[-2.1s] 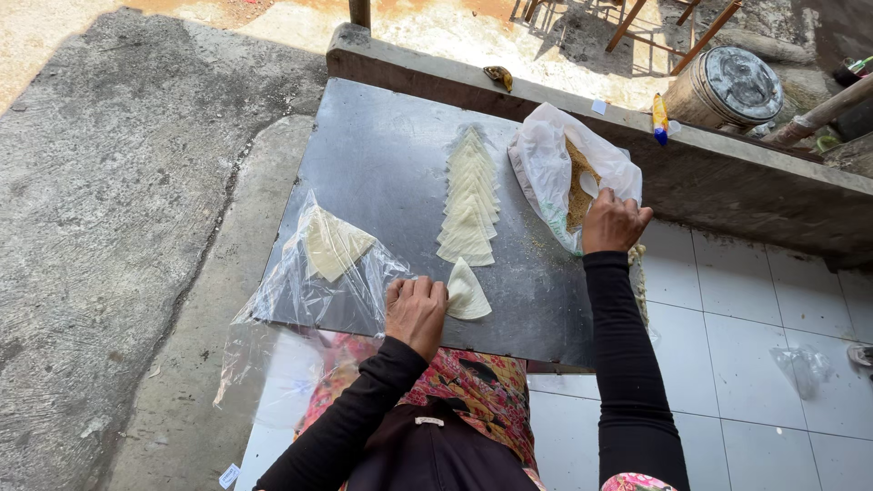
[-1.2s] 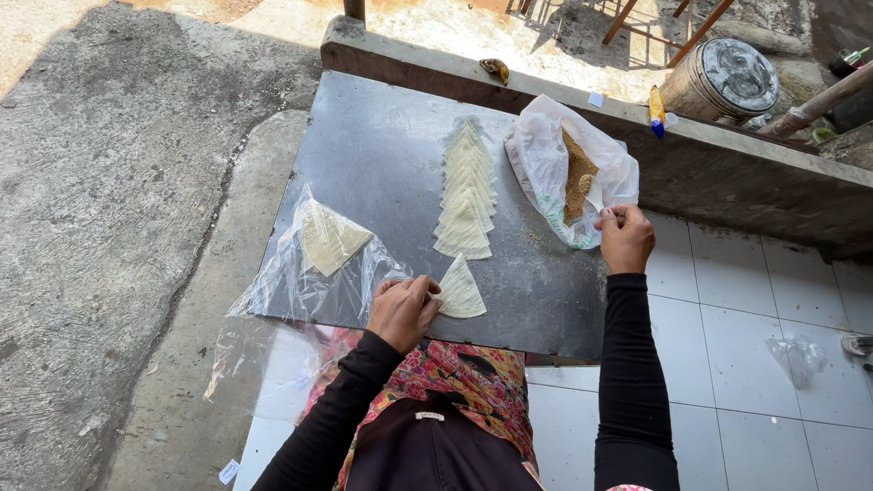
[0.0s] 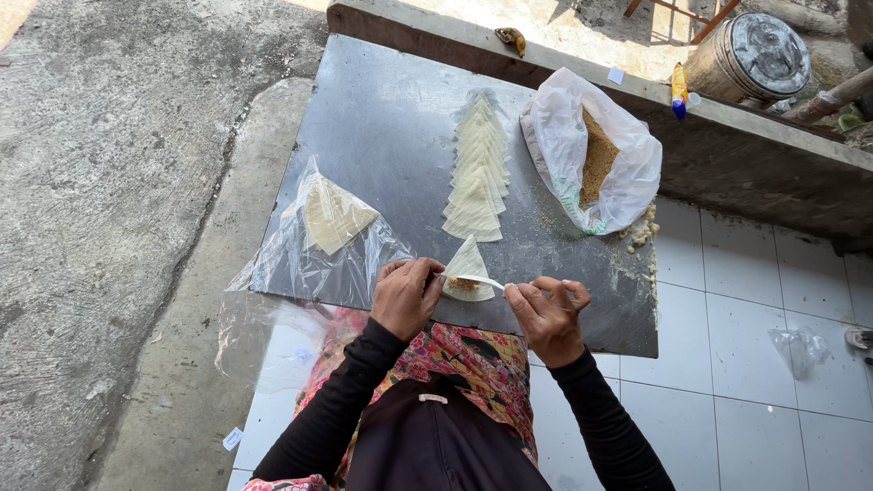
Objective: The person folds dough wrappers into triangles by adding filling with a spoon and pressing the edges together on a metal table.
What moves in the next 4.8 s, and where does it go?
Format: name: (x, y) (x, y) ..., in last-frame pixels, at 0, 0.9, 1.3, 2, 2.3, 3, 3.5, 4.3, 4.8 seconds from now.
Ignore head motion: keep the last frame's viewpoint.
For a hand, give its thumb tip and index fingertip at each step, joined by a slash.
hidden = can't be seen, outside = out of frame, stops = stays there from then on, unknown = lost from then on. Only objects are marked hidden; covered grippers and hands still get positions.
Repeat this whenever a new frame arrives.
white plastic spoon: (483, 280) (589, 217) (601, 198) stops
left hand: (442, 277)/(438, 271) (444, 278)/(440, 271) (442, 273)/(442, 266) (451, 282)/(458, 263) (459, 283)/(465, 262) (467, 286)/(467, 278) (469, 296)/(469, 277) (463, 299)/(468, 288) (464, 290)/(462, 283)
right hand: (515, 296)/(509, 288) (604, 239)/(606, 240) (605, 213)/(621, 200) (501, 297)/(499, 281) (498, 290)/(492, 276) (482, 291)/(479, 279) (486, 293)/(480, 277) (484, 304)/(483, 292) (481, 302)/(484, 288)

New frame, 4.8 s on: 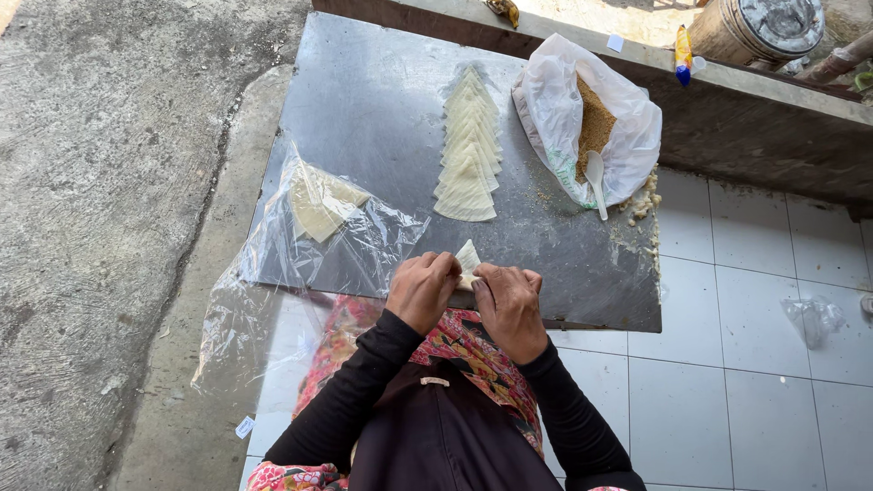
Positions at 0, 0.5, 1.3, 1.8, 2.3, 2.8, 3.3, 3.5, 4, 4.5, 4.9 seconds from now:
triangular dough wrapper: (467, 269) (465, 269) (465, 264) (465, 263) (465, 260) (465, 248) (469, 241) (465, 238) (468, 302) hidden hidden
left hand: (456, 275)/(453, 269) (456, 283)/(451, 277) (457, 271)/(449, 266) (456, 270)/(451, 263) (458, 264)/(452, 261) (444, 257)/(453, 235) (437, 260)/(453, 228) (436, 263)/(451, 228) (440, 253)/(445, 224) (451, 218)/(436, 213) (450, 218)/(442, 215)
right hand: (473, 287)/(475, 273) (469, 290)/(469, 277) (468, 281)/(468, 267) (471, 280)/(470, 267) (474, 272)/(473, 259) (487, 263)/(476, 234) (486, 248)/(475, 223) (474, 246)/(469, 229) (479, 305)/(472, 296) (482, 312)/(472, 309) (515, 361)/(495, 334)

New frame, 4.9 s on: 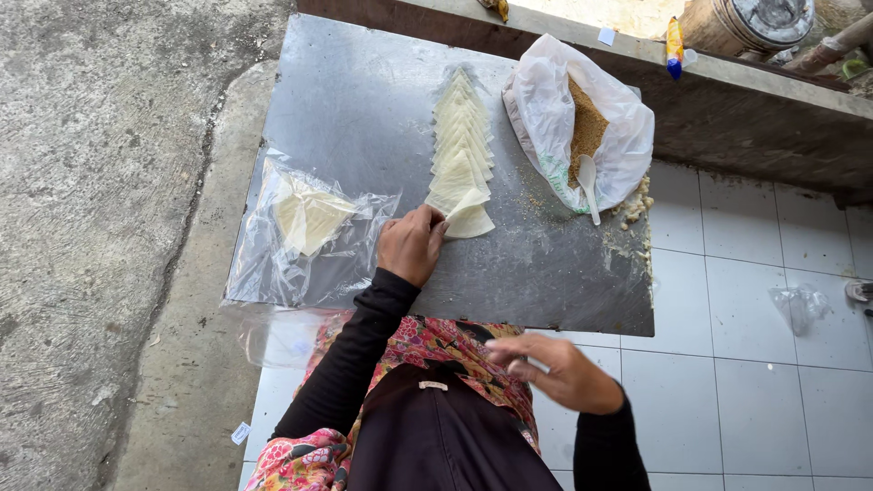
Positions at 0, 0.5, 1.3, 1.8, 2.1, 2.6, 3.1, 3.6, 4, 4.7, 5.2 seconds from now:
white plastic spoon: (588, 184) (587, 180) (582, 172) (597, 173) (566, 199) (479, 253) (476, 250) (590, 197) (589, 183) stops
triangular dough wrapper: (464, 205) (464, 250) (466, 248) (466, 248) (466, 248) (466, 248) (466, 248) (466, 248) (468, 248) (467, 245) (465, 238)
left hand: (445, 224)/(437, 221) (442, 250)/(434, 243) (444, 256)/(438, 253) (440, 255)/(436, 248) (440, 252)/(434, 247) (437, 250)/(433, 243) (437, 250)/(434, 246) (439, 250)/(434, 243) (442, 259)/(444, 250) (450, 263)/(451, 252) (454, 265)/(456, 254)
right hand: (513, 372)/(492, 344) (590, 212)/(603, 208) (591, 190)/(596, 188) (610, 190)/(613, 188) (585, 220)/(581, 214) (507, 269)/(506, 261) (514, 268)/(510, 259) (611, 223)/(613, 220) (599, 204)/(612, 189) (489, 266)/(486, 253) (470, 264)/(470, 252)

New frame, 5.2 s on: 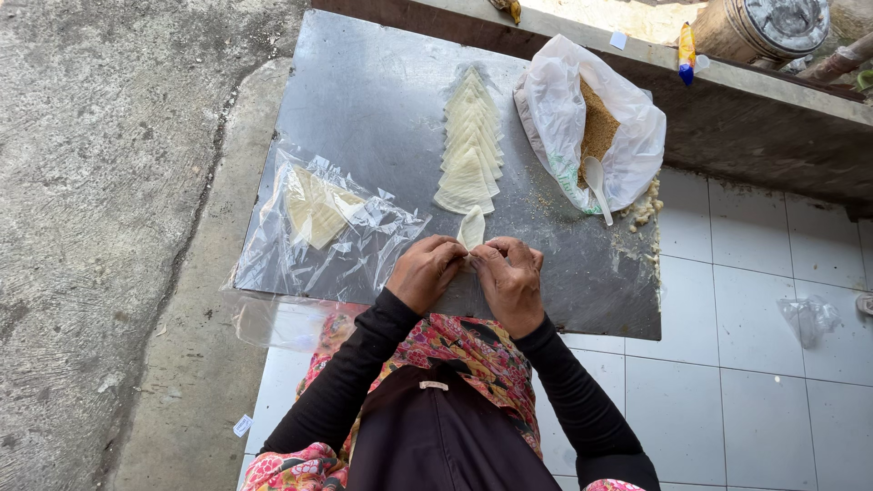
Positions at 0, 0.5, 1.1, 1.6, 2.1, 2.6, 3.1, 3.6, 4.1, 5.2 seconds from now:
left hand: (459, 263)/(461, 252) (460, 272)/(459, 253) (457, 261)/(460, 248) (458, 241)/(454, 232) (456, 249)/(453, 241) (457, 244)/(450, 235) (456, 241)/(454, 232) (460, 231)/(453, 227) (459, 226)/(454, 224) (463, 233)/(459, 224)
right hand: (475, 262)/(476, 249) (477, 269)/(472, 251) (477, 258)/(472, 246) (474, 245)/(473, 233) (471, 254)/(469, 242) (469, 251)/(470, 244) (469, 247)/(471, 234) (468, 240)/(469, 230) (473, 236)/(473, 225) (482, 239)/(483, 227)

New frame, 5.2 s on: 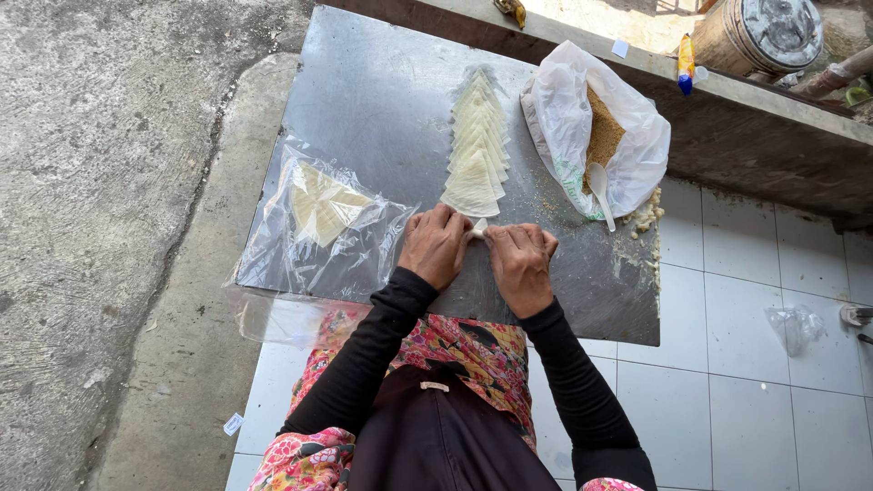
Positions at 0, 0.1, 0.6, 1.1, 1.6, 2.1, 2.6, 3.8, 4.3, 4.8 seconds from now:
white plastic spoon: (600, 191) (600, 191) (600, 191) (600, 191) (600, 191) (600, 191) (600, 191) (589, 151) (608, 165) (487, 236)
triangular dough wrapper: (477, 230) (479, 239) (473, 221) (466, 227) (463, 327) hidden hidden hidden hidden hidden
triangular dough wrapper: (471, 194) (471, 194) (471, 194) (471, 194) (471, 194) (468, 195) (479, 218) (472, 226) stops
left hand: (469, 236)/(464, 226) (470, 244)/(465, 235) (462, 232)/(462, 211) (450, 227)/(452, 207) (450, 207)/(437, 193) (456, 207)/(452, 202) (447, 219)/(450, 213) (453, 217)/(451, 211) (452, 226)/(449, 221) (441, 238)/(440, 227)
right hand: (488, 242)/(489, 230) (489, 248)/(488, 239) (497, 235)/(487, 203) (493, 252)/(484, 221) (473, 333)/(463, 317) (461, 338)/(462, 323) (590, 242)/(593, 226) (598, 171)/(602, 164) (616, 186)/(617, 182) (509, 252)/(506, 244)

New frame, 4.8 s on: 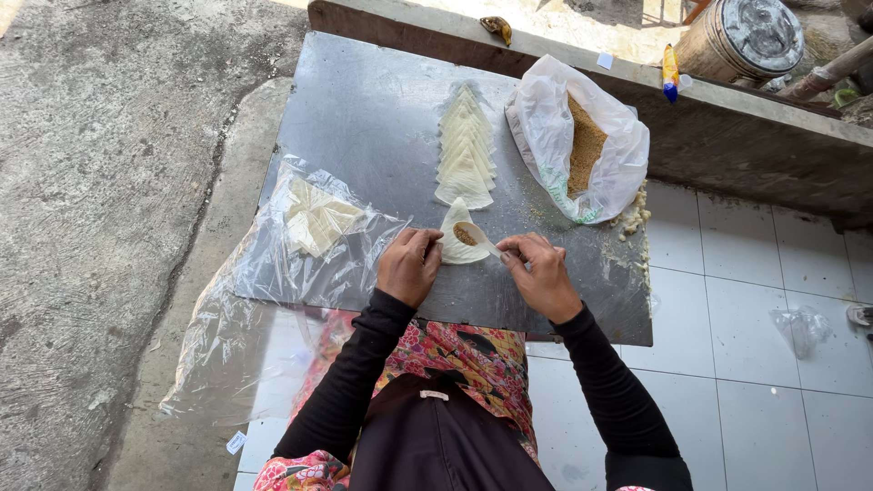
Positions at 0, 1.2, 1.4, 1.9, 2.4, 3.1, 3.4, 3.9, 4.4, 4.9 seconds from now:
white plastic spoon: (482, 241) (593, 199) (595, 205) (587, 207) stops
left hand: (438, 245)/(437, 234) (437, 241)/(438, 228) (443, 245)/(443, 234) (447, 251)/(446, 238) (449, 254)/(448, 241) (455, 261)/(449, 244) (455, 255)/(450, 241) (451, 256)/(451, 241) (451, 261)/(455, 250) (449, 253)/(448, 245)
right hand: (504, 257)/(502, 250) (604, 231)/(609, 224) (614, 225)/(618, 214) (489, 256)/(487, 242) (469, 255)/(467, 243) (471, 261)/(461, 241) (467, 264)/(463, 241) (466, 265)/(462, 242) (476, 260)/(470, 251) (466, 262)/(463, 251)

